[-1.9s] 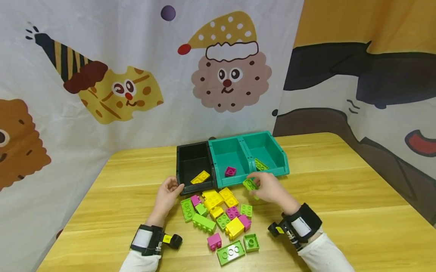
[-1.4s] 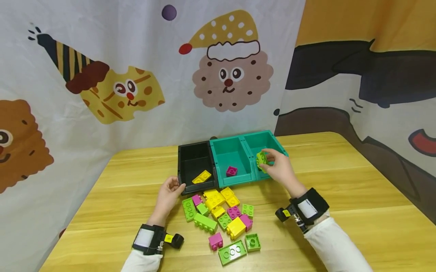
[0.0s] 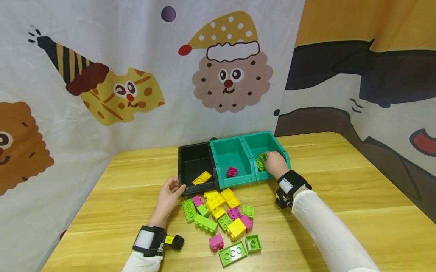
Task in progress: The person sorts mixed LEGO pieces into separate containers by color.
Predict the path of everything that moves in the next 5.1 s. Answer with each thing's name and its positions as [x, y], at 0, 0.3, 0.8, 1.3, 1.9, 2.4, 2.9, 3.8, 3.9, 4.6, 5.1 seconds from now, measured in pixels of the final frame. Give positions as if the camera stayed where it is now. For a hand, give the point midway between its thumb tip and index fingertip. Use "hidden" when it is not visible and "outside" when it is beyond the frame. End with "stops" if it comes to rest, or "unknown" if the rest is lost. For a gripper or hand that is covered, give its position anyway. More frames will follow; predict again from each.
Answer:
small lime green square brick: [248, 211] [248, 211] [248, 211] [248, 211] [248, 211] [248, 211] [248, 210] [248, 204] [248, 203] [248, 204] [253, 192]
right hand: [267, 157] [267, 158] [265, 157] [263, 150] [252, 180] [248, 205] [247, 213] [247, 206] [247, 206] [248, 205] [255, 191]

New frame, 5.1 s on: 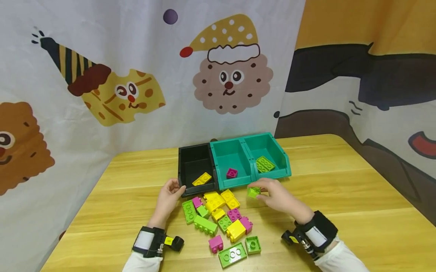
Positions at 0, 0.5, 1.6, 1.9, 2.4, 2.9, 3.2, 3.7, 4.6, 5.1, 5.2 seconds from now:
small lime green square brick: [253, 193] [265, 164] stops
right hand: [255, 192] [268, 164] [267, 159] [265, 157] [262, 163] [263, 173] [260, 180] [252, 189] [241, 226] stops

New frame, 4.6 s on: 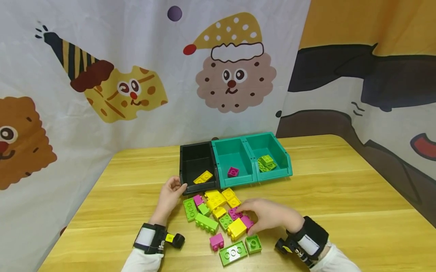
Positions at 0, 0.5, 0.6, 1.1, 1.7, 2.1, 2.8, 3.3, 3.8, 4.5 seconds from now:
magenta square brick: [247, 222] [245, 221] [245, 220] [246, 217] [245, 199] [246, 178] [240, 161] [235, 168] hidden hidden
right hand: [242, 225] [242, 224] [242, 224] [245, 220] [244, 201] [245, 180] [239, 159] [238, 166] [235, 169] [231, 167]

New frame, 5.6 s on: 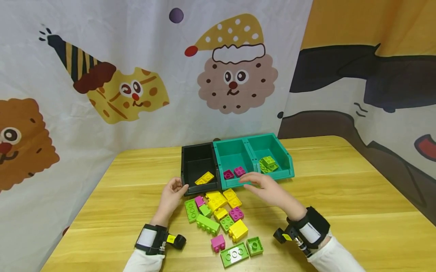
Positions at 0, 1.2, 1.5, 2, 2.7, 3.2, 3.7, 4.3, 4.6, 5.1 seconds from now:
green square brick: [255, 246] [255, 246] [257, 245] [257, 240] [261, 223] [263, 203] [268, 173] [268, 163] [265, 165] [263, 164]
right hand: [243, 185] [247, 236] [247, 240] [254, 243] [255, 224] [257, 204] [269, 171] [268, 159] [264, 163] [266, 164]

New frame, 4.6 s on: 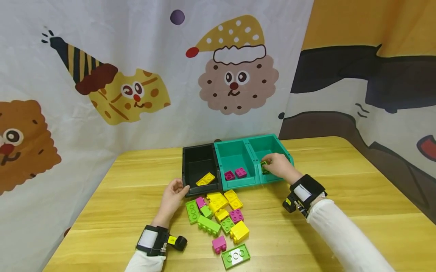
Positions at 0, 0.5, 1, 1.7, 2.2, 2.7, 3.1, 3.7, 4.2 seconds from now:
right hand: [265, 164] [267, 165] [263, 163] [268, 157] [256, 171] [247, 194] [238, 215] [238, 234] [240, 235]

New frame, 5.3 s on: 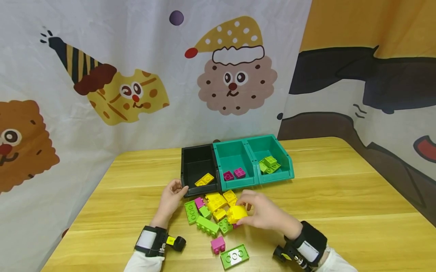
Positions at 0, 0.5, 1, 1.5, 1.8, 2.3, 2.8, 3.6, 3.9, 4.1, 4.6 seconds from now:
tall yellow brick: [236, 214] [231, 192] [214, 173] [207, 175] [203, 177] [202, 180] stops
right hand: [238, 217] [232, 194] [215, 173] [210, 176] [208, 179] [206, 183] [204, 185] [207, 182] [215, 186] [220, 190] [230, 195]

